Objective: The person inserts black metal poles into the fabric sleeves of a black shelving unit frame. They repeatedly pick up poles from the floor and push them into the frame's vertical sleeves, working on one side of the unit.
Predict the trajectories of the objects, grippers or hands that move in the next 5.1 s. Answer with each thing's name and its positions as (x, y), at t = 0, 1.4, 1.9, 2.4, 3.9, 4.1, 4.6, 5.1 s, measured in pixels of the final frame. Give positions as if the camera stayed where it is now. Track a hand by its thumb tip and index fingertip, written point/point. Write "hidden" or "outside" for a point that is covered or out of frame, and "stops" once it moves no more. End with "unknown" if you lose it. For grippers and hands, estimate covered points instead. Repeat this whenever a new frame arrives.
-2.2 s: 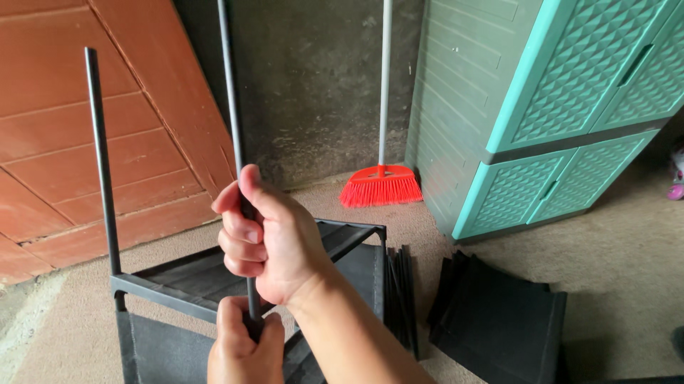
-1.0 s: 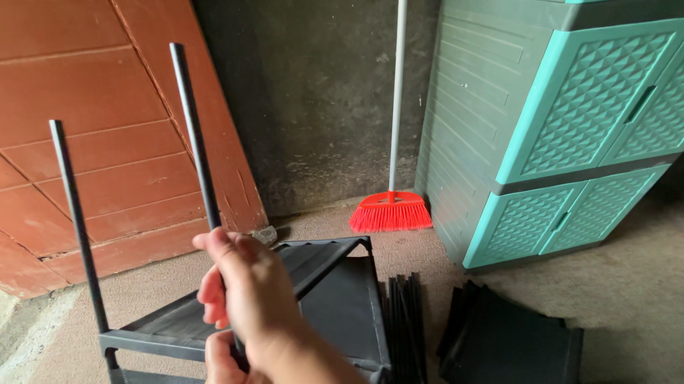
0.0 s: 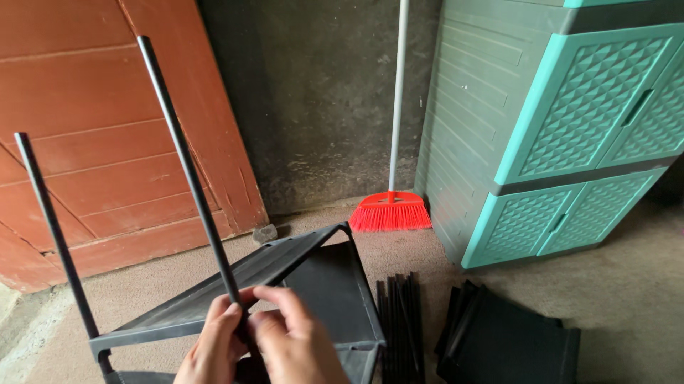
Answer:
black fabric shelving unit frame: (262, 320) (235, 344) (243, 351) (234, 351) outside (214, 380) (211, 355) (213, 354)
black metal pole: (192, 179) (190, 173) (201, 169) (207, 168) (246, 179) (232, 176) (228, 156) (229, 153)
left hand: (234, 308)/(250, 292) (236, 262)/(246, 271) (251, 256)/(260, 268) (246, 262)/(261, 271) (258, 350)/(215, 298) (263, 342)/(213, 294) (279, 335)/(220, 293) (276, 334)/(218, 293)
right hand: (267, 313)/(267, 297) (240, 323)/(234, 306) (246, 309)/(239, 298) (247, 309)/(243, 297) (233, 264)/(253, 279) (229, 257)/(239, 268) (242, 263)/(258, 273) (243, 270)/(261, 277)

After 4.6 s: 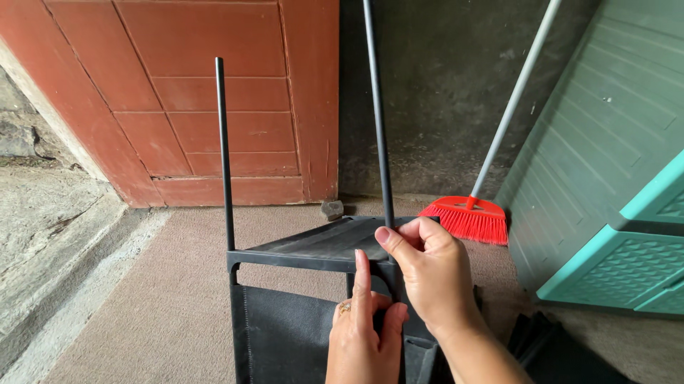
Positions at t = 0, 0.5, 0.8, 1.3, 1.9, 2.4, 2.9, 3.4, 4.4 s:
black fabric shelving unit frame: (337, 309) (340, 309) (342, 310) (351, 314) (371, 304) (400, 289) hidden hidden (337, 329)
black metal pole: (379, 123) (381, 120) (370, 124) (391, 121) (512, 196) (488, 328) (480, 340) (483, 335) hidden
left hand: (401, 310)/(353, 255) (400, 309)/(352, 254) (397, 309)/(350, 254) (416, 334)/(380, 271) (382, 305)/(338, 252) (352, 302)/(308, 260) unknown
right hand: (382, 232)/(392, 245) (382, 239)/(393, 250) (387, 231)/(375, 239) (401, 220)/(389, 228) (518, 274)/(504, 274) (484, 370)/(482, 375) outside (480, 375)/(486, 371) (358, 316)/(353, 296)

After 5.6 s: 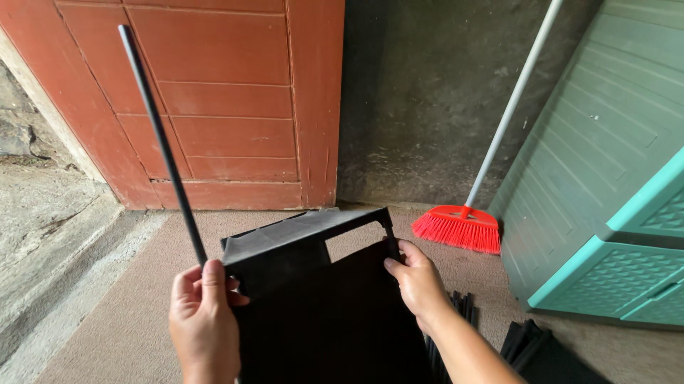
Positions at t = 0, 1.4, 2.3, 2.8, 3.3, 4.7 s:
black fabric shelving unit frame: (321, 299) (321, 303) (348, 302) (351, 301) (356, 304) (351, 301)
black metal pole: (165, 147) (308, 139) (352, 152) (373, 151) (366, 152) (380, 157)
left hand: (214, 264)/(220, 269) (327, 261)/(329, 239) (353, 291)/(356, 284) (354, 297)/(368, 292) (341, 293)/(367, 298) (363, 299)/(379, 304)
right hand: (386, 261)/(382, 247) (366, 216)/(356, 198) (370, 192)/(344, 205) (386, 182)/(358, 203) (388, 180)/(374, 223) (402, 187)/(379, 220)

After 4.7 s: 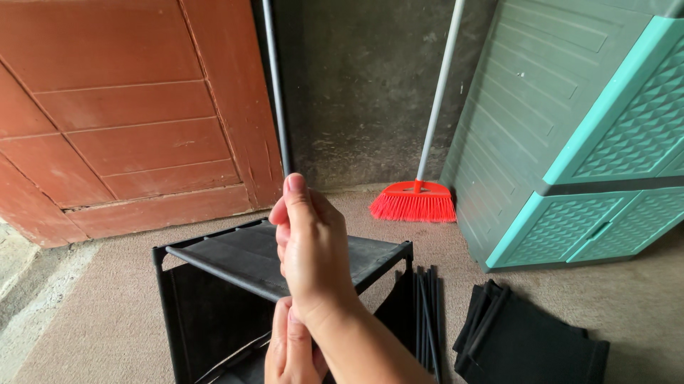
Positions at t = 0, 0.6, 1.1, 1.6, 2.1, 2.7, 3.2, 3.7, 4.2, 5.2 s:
black fabric shelving unit frame: (280, 307) (280, 287) (278, 296) (268, 301) (282, 304) (268, 304) (269, 306) (276, 308) (269, 306) (270, 308)
black metal pole: (283, 144) (277, 139) (272, 144) (251, 135) (289, 136) (235, 132) (236, 136) (254, 139) (240, 142) (248, 140)
left hand: (293, 303)/(313, 304) (276, 301)/(293, 293) (273, 304)/(295, 296) (272, 301)/(297, 300) (285, 301)/(310, 301) (255, 290)/(282, 286) (257, 294)/(287, 287) (264, 293)/(294, 294) (258, 311)/(285, 295) (274, 312)/(300, 304)
right hand: (296, 175)/(278, 218) (290, 181)/(273, 229) (285, 180)/(265, 228) (253, 204)/(262, 224) (299, 175)/(282, 226) (232, 205)/(246, 219) (238, 204)/(243, 220) (278, 171)/(262, 224) (264, 191)/(241, 225) (270, 168)/(248, 218)

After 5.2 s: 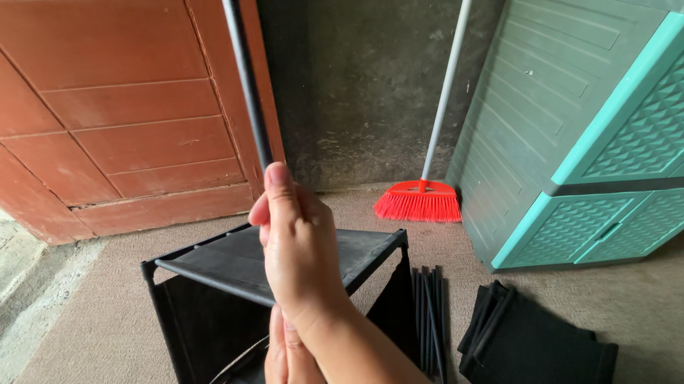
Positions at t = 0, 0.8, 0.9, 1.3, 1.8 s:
black metal pole: (260, 139) (251, 138) (252, 138) (272, 144) (267, 152)
right hand: (282, 167)/(258, 218) (247, 200)/(270, 221) (251, 199)/(271, 218) (292, 180)/(266, 221) (273, 186)/(258, 210)

